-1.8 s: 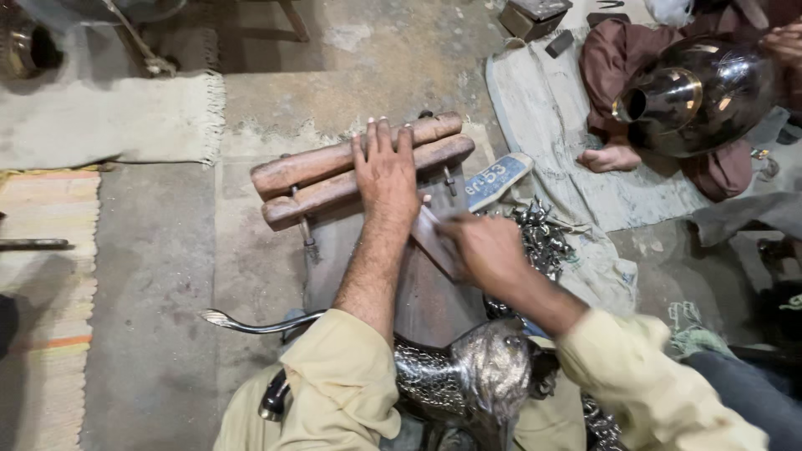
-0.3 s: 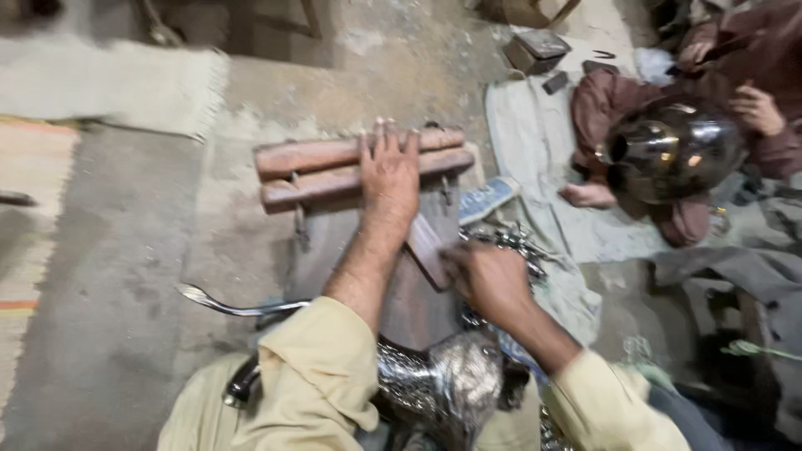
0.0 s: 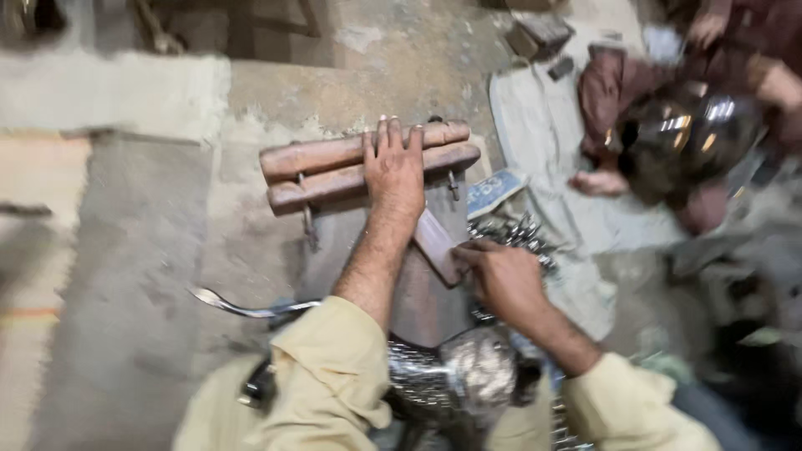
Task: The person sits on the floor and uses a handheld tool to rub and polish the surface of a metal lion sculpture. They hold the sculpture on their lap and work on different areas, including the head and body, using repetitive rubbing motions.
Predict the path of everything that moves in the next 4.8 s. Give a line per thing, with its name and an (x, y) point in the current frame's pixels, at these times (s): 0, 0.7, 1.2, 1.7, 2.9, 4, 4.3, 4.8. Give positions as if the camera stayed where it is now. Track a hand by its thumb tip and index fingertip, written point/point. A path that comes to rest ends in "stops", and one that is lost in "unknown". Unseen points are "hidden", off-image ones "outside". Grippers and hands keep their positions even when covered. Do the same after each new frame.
small metal chisel: (465, 254) (459, 249) (443, 208) (467, 238) (439, 204) (441, 202) (444, 201) (477, 228)
right hand: (459, 255)/(444, 235) (449, 247)/(436, 235) (449, 232)/(437, 221) (454, 240)/(443, 232) (445, 222)/(436, 215) (462, 218)/(449, 212) (463, 224)/(452, 218) (460, 226)/(456, 225)

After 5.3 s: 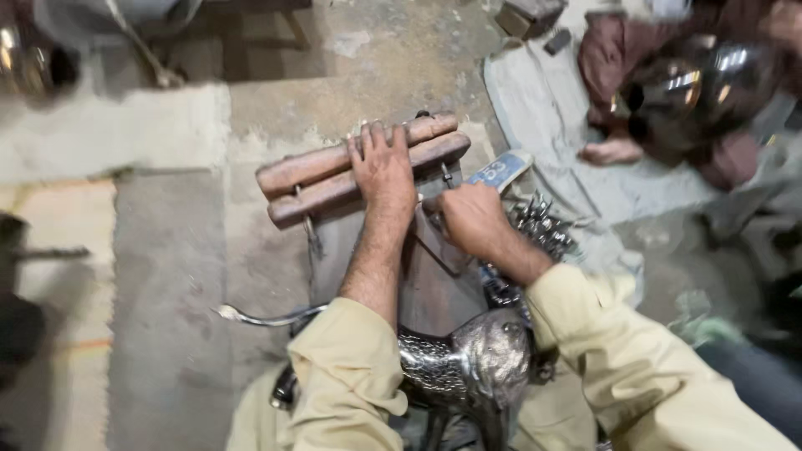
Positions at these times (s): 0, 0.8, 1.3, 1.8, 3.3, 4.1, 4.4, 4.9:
small metal chisel: (435, 205) (446, 217) (434, 220) (438, 217) (452, 255) (434, 232) (450, 260) (428, 213)
right hand: (452, 228)/(442, 220) (447, 223)/(441, 220) (441, 237)/(429, 224) (441, 225)/(436, 218) (441, 243)/(435, 237) (438, 243)/(434, 234) (450, 255)/(437, 244) (442, 245)/(441, 236)

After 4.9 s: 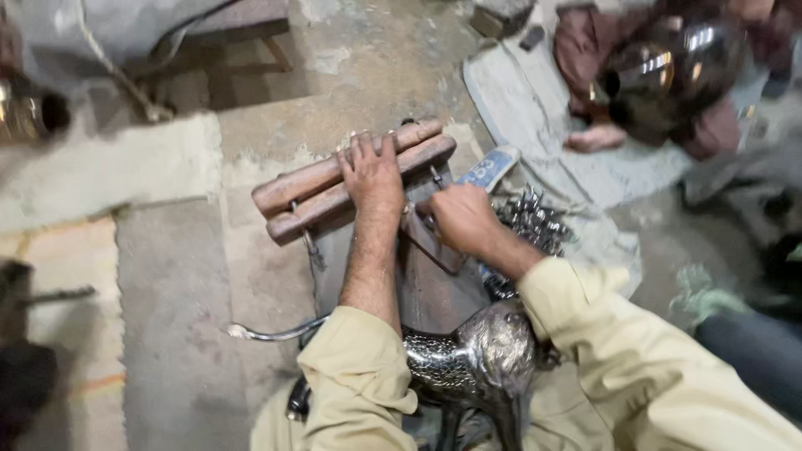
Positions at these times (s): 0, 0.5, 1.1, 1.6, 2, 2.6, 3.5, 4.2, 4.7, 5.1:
small metal chisel: (426, 207) (425, 200) (456, 229) (455, 233) (458, 230) (431, 207) (464, 237) (467, 219) (444, 214) (435, 196)
right hand: (446, 235)/(444, 227) (445, 213)/(428, 201) (458, 237)/(451, 229) (456, 238)/(445, 227) (456, 235)/(443, 225) (451, 231)/(439, 226) (450, 234)/(440, 229) (465, 234)/(451, 223) (453, 224)/(444, 217) (452, 218)/(443, 215)

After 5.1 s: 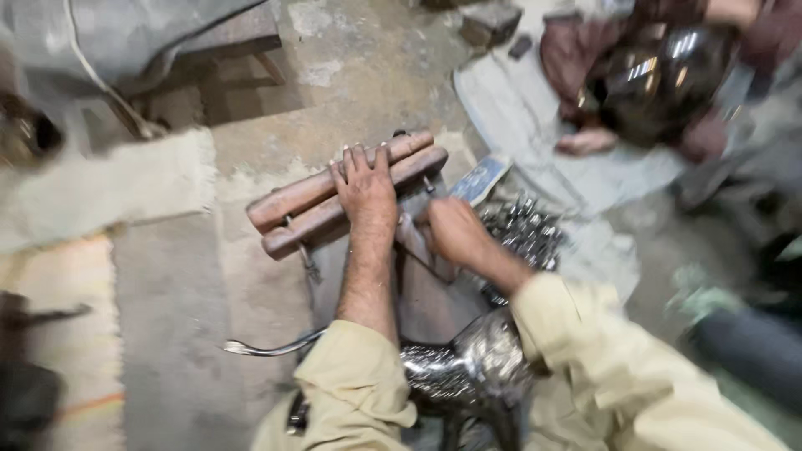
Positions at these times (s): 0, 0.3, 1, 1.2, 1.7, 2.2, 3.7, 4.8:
small metal chisel: (424, 218) (426, 233) (446, 270) (418, 229) (453, 266) (443, 232) (442, 259) (456, 256)
right hand: (440, 240)/(431, 237) (441, 253)/(432, 246) (439, 253)/(431, 250) (436, 248)/(428, 245) (432, 261)/(426, 253) (440, 244)/(438, 229) (441, 250)/(428, 240) (445, 249)/(433, 239)

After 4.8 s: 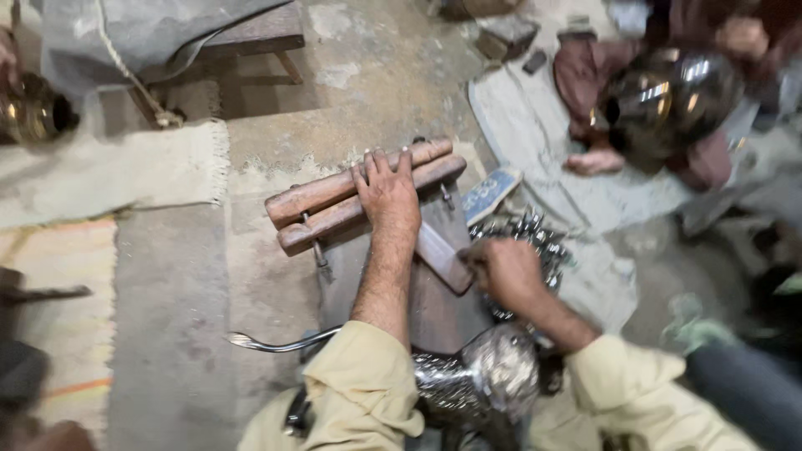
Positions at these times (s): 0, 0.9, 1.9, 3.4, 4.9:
small metal chisel: (469, 256) (438, 219) (452, 237) (478, 425) (456, 389)
left hand: (401, 182)/(401, 152) (399, 176)/(398, 150) (403, 201)/(399, 156) (487, 433)/(495, 422) (479, 404)/(470, 388)
right hand: (457, 249)/(446, 239) (450, 237)/(445, 234) (456, 240)/(440, 227) (576, 376)/(562, 376) (618, 367)/(602, 350)

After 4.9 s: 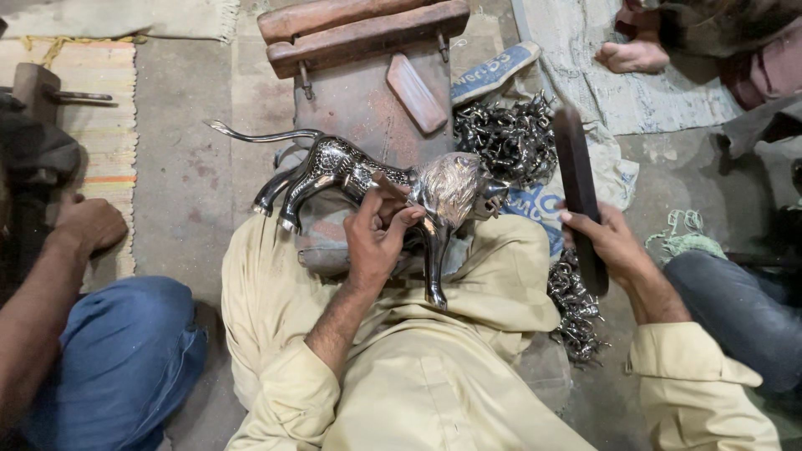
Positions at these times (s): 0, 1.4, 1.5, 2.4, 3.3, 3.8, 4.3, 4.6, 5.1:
small metal chisel: (392, 189) (420, 196) (416, 195) (431, 196) (407, 196) (416, 199) (452, 210) (429, 187) (408, 195)
dark wooden striking stick: (580, 198) (561, 129) (547, 132) (580, 132) (553, 118) (579, 119) (603, 149) (591, 143) (560, 138)
left hand: (412, 208)/(406, 191) (416, 215)/(416, 195) (412, 211)/(414, 188) (427, 212)/(429, 192) (421, 214)/(407, 201) (423, 210)/(418, 196) (436, 228)/(451, 198) (432, 216)/(425, 190) (425, 217)/(409, 208)
right hand: (559, 217)/(552, 208) (551, 142)/(536, 120) (541, 144)/(527, 110) (583, 149)/(561, 121) (542, 111)/(513, 106) (573, 124)/(546, 110) (593, 176)/(610, 151) (587, 165)/(598, 132) (551, 153)/(534, 117)

